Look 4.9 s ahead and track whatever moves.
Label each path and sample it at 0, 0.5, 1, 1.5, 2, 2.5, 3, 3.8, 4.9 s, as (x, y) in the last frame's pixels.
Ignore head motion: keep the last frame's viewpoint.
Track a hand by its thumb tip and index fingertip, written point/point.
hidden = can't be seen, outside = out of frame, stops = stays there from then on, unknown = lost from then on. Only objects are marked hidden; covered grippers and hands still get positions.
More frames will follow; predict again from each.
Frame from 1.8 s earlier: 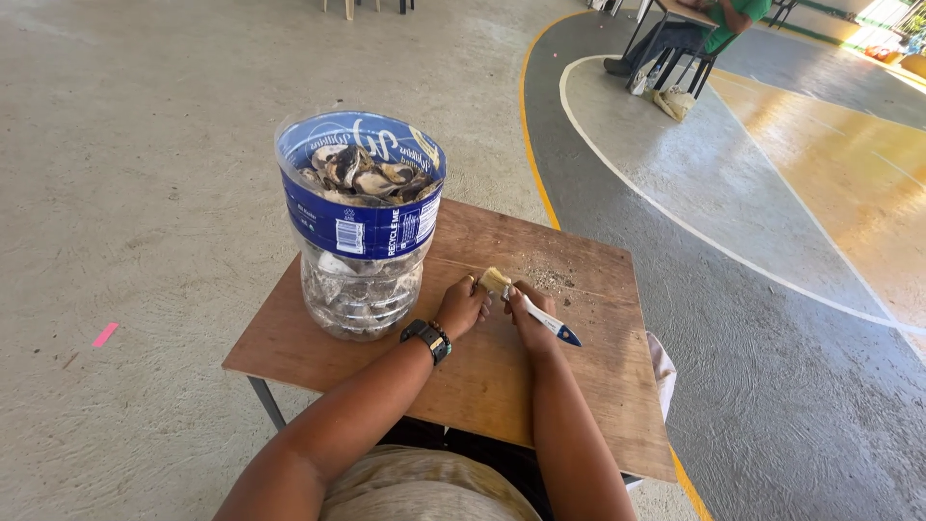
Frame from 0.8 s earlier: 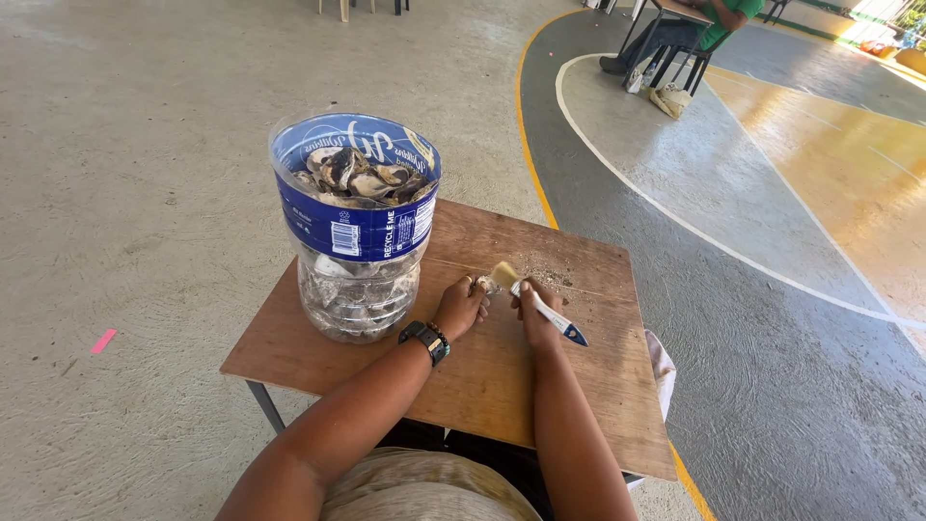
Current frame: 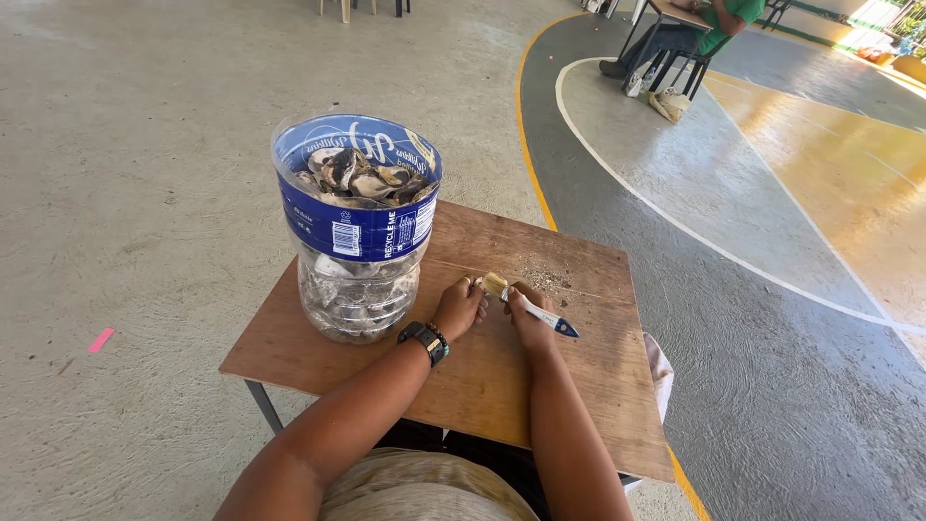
right hand: (514, 287)/(506, 299) (512, 284)/(507, 302) (525, 280)/(511, 293) (528, 282)/(521, 299) (534, 283)/(533, 289) (523, 285)/(516, 298) (507, 287)/(504, 300) (530, 283)/(526, 291) (506, 288)/(505, 304)

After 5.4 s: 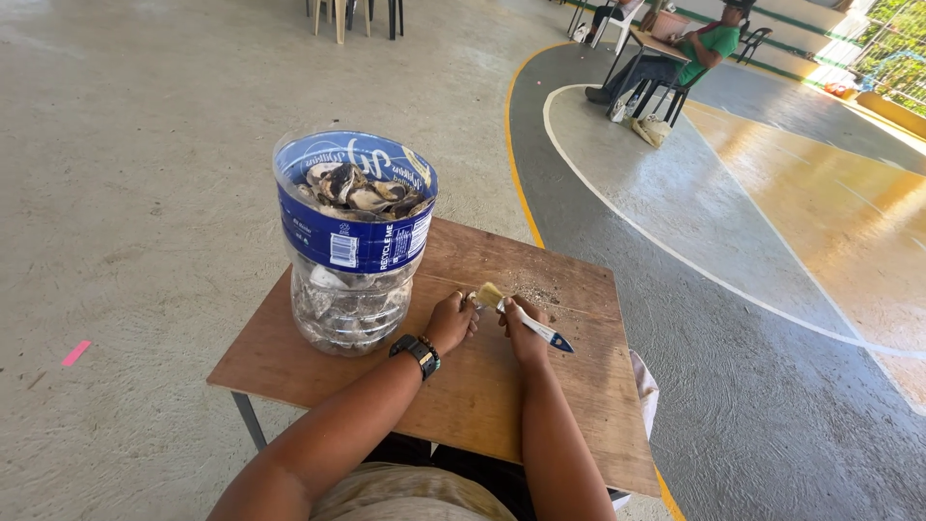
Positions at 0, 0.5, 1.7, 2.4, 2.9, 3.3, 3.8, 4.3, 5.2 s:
right hand: (507, 297)/(500, 311) (517, 293)/(507, 305) (499, 302)/(496, 315) (499, 304)/(498, 320) (493, 305)/(493, 316) (520, 293)/(511, 303) (516, 296)/(510, 303) (525, 292)/(520, 304) (504, 300)/(503, 310)

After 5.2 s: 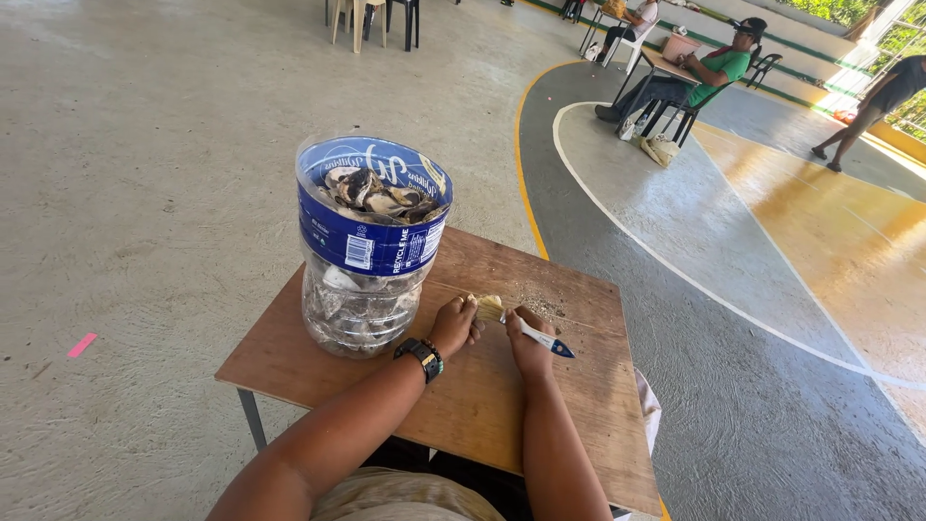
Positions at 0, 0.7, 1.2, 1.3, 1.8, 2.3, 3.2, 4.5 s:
left hand: (475, 298)/(478, 314) (474, 301)/(479, 313) (473, 301)/(479, 313) (475, 301)/(480, 312) (480, 307)/(483, 309) stops

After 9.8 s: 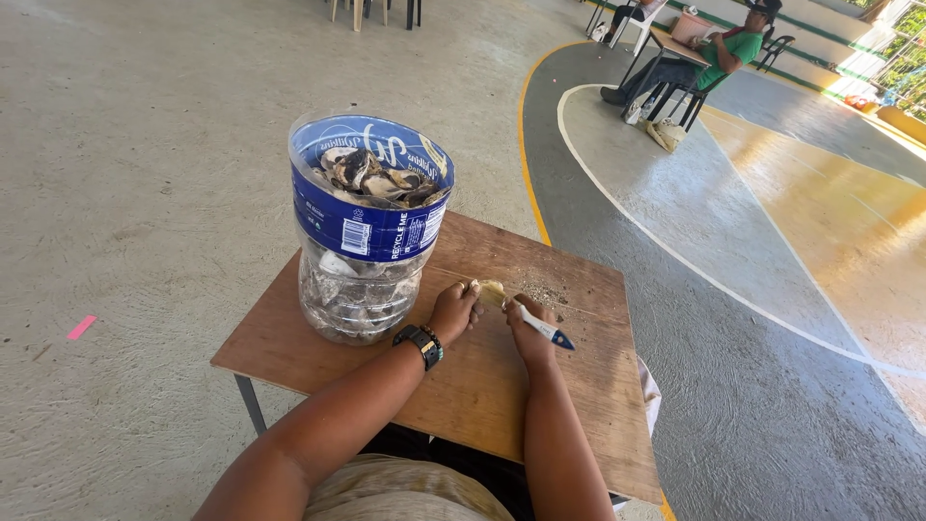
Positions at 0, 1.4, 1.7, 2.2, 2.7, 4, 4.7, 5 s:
white paintbrush with blue tip: (527, 316) (526, 317) (548, 313) (544, 312) stops
right hand: (511, 297)/(507, 310) (506, 298)/(505, 309) (534, 288)/(526, 296) (529, 287)/(523, 300) stops

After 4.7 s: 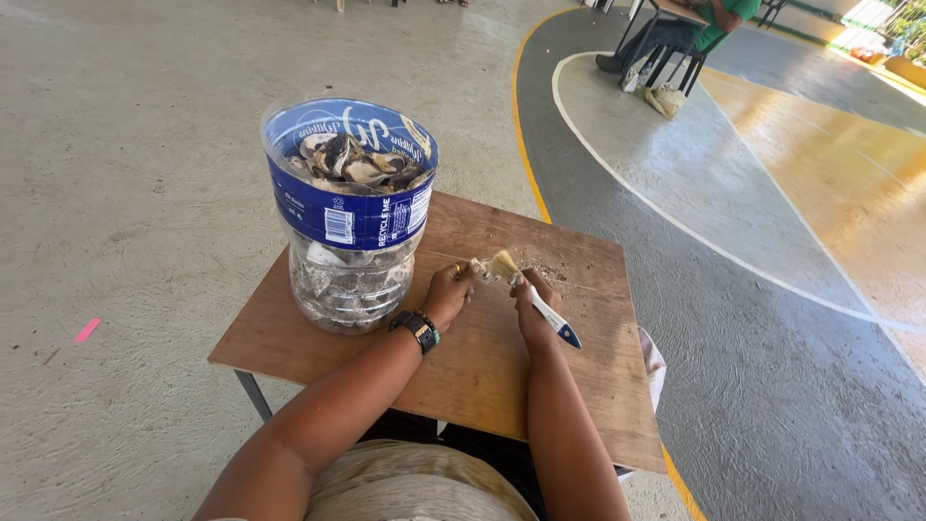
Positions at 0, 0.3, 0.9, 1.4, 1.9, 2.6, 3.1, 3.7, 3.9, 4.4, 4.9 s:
left hand: (479, 267)/(483, 274) (474, 262)/(475, 278) (463, 258)/(468, 276) (461, 255)/(469, 276) (461, 257)/(467, 277) (462, 258)/(467, 278) (466, 263)/(470, 281) (465, 259)/(468, 279) (463, 258)/(470, 275) (471, 261)/(472, 282) (475, 266)/(476, 277)

